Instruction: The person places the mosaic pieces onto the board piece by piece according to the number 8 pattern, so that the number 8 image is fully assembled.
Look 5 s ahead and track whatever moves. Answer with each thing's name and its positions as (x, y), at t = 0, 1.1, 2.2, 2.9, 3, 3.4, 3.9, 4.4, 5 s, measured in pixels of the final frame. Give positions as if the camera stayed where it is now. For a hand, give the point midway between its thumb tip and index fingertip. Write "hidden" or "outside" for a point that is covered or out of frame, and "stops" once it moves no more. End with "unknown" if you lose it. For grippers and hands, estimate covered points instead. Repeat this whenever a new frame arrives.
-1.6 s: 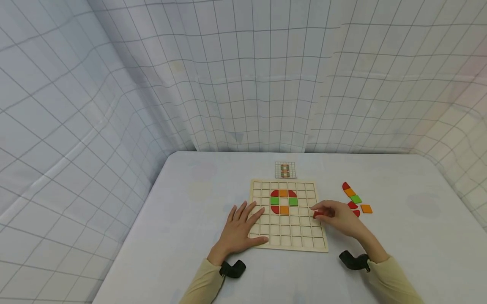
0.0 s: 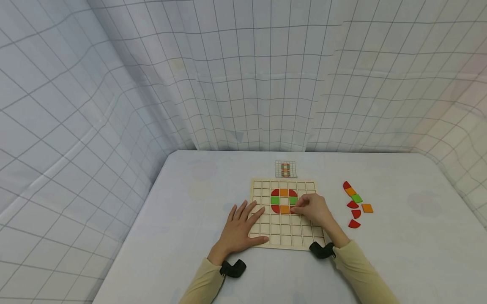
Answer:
red quarter-circle tile: (354, 225) (354, 225) (348, 222) (289, 213) (284, 213) (274, 217) stops
right hand: (286, 209) (325, 202) (335, 222) (281, 216) (275, 215) (264, 216) (266, 218) (267, 217) (298, 205)

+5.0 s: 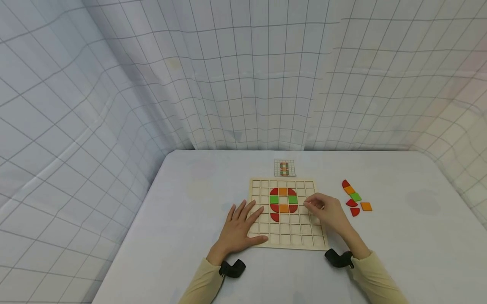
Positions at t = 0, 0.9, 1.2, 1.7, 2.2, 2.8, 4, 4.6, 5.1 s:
orange square tile: (349, 190) (349, 189) (349, 192) (329, 194) (292, 215) (284, 218) stops
right hand: (297, 204) (341, 190) (341, 192) (320, 194) (285, 211) (278, 217) (307, 214) (295, 221) (268, 220)

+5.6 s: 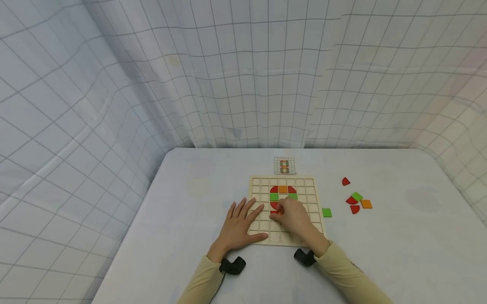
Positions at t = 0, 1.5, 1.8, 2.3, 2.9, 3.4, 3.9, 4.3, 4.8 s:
red quarter-circle tile: (355, 209) (355, 209) (355, 209) (355, 209) (354, 209) (354, 208) (342, 209) (334, 208) (335, 207)
right hand: (266, 216) (268, 214) (270, 214) (292, 211) (344, 206) (349, 209) (342, 213) (327, 207) (323, 208)

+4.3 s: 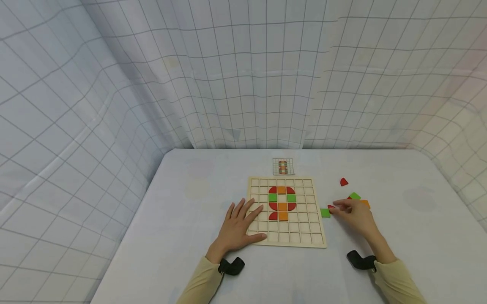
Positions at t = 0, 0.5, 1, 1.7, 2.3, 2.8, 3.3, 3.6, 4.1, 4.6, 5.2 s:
red quarter-circle tile: (332, 208) (333, 207) (298, 211) (292, 216) stops
green square tile: (325, 213) (325, 213) (325, 213) (325, 213) (325, 213) (325, 211) (328, 207) (297, 213) (274, 225) stops
right hand: (325, 208) (322, 208) (290, 211) (283, 217) (314, 205) (314, 213) (314, 209) (290, 213) (266, 223) (265, 227) (290, 210)

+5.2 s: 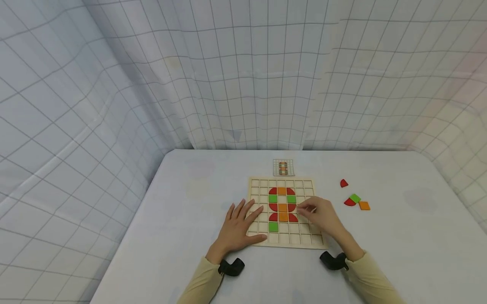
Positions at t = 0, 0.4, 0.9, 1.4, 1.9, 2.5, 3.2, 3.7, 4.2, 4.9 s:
green square tile: (355, 198) (355, 198) (355, 197) (355, 198) (352, 198) (312, 215) (295, 228) stops
right hand: (290, 211) (339, 193) (344, 197) (345, 198) (345, 194) (305, 211) (285, 225) (285, 227) (311, 213) (344, 207)

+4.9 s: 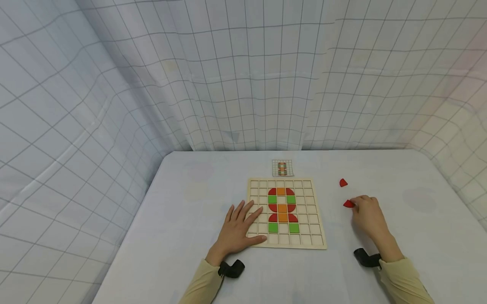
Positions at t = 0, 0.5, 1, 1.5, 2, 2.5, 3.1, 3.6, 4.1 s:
red quarter-circle tile: (348, 203) (339, 208) (340, 211) (313, 216) (275, 238) stops
right hand: (344, 206) (331, 209) (327, 213) (302, 220) (268, 240) (264, 238) (267, 235) (281, 226) (334, 206)

